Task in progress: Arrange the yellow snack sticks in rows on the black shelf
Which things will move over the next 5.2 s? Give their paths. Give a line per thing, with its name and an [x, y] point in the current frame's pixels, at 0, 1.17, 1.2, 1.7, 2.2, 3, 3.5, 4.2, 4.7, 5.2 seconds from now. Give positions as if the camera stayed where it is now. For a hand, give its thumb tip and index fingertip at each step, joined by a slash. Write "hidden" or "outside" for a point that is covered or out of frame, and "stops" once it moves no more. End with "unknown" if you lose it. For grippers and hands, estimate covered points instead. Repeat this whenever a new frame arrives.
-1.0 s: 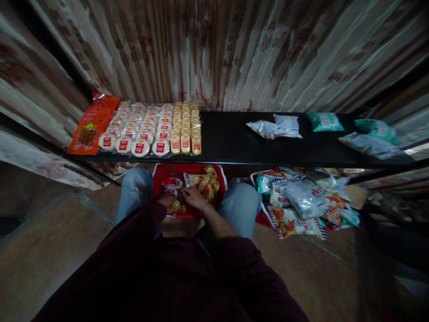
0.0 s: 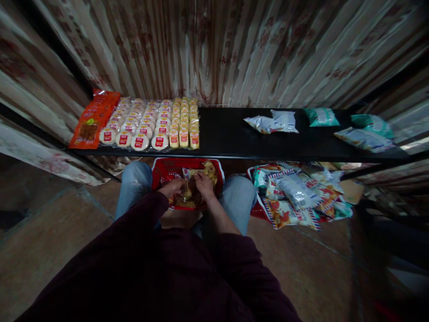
yellow wrapped snack stick: [187, 191] [183, 180] [182, 181] [182, 178] [187, 174] [191, 173] [193, 175] [192, 175] [187, 173] [188, 174]
left hand: [188, 183]/[186, 182] [184, 172]/[186, 170] [183, 172]/[185, 170] [178, 171]/[183, 166] [179, 174]/[180, 172] [188, 178]/[188, 171] [189, 177]/[189, 173] [190, 178]/[189, 175] [187, 178]/[187, 176] [185, 177]/[186, 176]

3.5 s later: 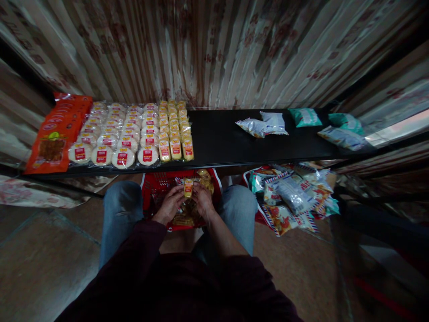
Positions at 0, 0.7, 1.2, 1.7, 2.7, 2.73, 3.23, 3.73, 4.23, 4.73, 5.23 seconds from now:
yellow wrapped snack stick: [188, 189] [187, 189] [182, 188] [182, 188] [183, 193] [183, 192] [185, 188] [189, 186] [192, 187] [198, 185] [204, 173]
left hand: [184, 192]/[183, 187] [186, 193]/[183, 189] [182, 193]/[181, 190] [179, 192]/[180, 190] [181, 195]/[184, 191] [181, 195]/[184, 191] [186, 193]/[184, 190] [189, 196]/[186, 188] [191, 201]/[190, 188] [194, 200]/[197, 187] [200, 190]/[203, 177]
right hand: [193, 186]/[194, 185] [192, 186]/[193, 186] [190, 187]/[190, 186] [189, 187]/[190, 186] [189, 190]/[186, 189] [189, 190]/[186, 189] [192, 191]/[191, 186] [190, 191]/[189, 186] [195, 191]/[192, 187] [202, 190]/[200, 183] [208, 179]/[207, 172]

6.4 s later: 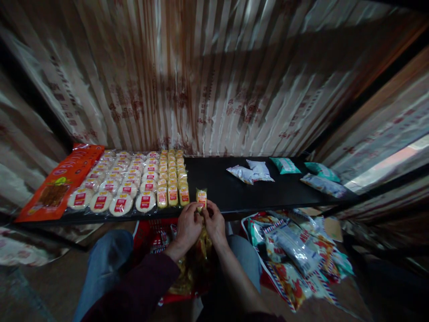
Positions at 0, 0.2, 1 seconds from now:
yellow wrapped snack stick: [201, 200] [202, 195] [199, 187]
left hand: [196, 215]/[202, 205] [197, 210]/[202, 200] [203, 197]/[205, 196]
right hand: [205, 208]/[204, 202] [205, 204]/[203, 198] [203, 196]/[202, 190]

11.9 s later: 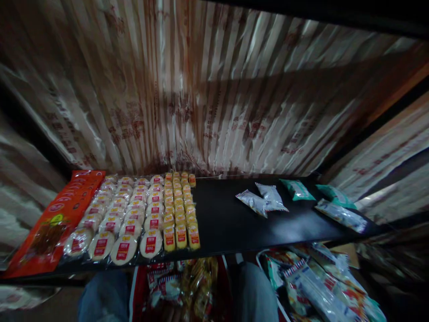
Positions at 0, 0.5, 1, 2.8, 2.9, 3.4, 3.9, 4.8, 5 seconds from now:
yellow wrapped snack stick: hidden hidden [184, 290] [184, 279] [185, 276] [192, 279] [189, 280] [191, 286] [189, 290]

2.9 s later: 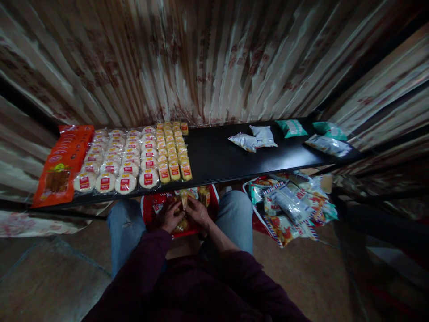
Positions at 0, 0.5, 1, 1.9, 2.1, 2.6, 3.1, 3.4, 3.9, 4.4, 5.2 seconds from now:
yellow wrapped snack stick: [184, 201] [190, 202] [188, 202] [188, 203] [186, 206] [184, 206] [183, 208] [184, 206] [190, 204] [192, 206] [201, 198]
left hand: [183, 213]/[181, 203] [184, 216]/[186, 201] [186, 215]/[185, 200] [190, 212]/[187, 204] [189, 214]/[188, 208] [187, 212]/[186, 209] [184, 214]/[184, 209] [184, 212]/[182, 205] [189, 214]/[186, 203] [189, 213]/[188, 205] [194, 209]/[198, 199]
right hand: [185, 206]/[186, 198] [189, 203]/[188, 198] [189, 200]/[188, 196] [192, 205]/[192, 201] [189, 208]/[189, 203] [189, 208]/[188, 205] [188, 209]/[185, 207] [188, 208]/[186, 204] [186, 211]/[187, 208] [191, 212]/[189, 203] [201, 204]/[202, 195]

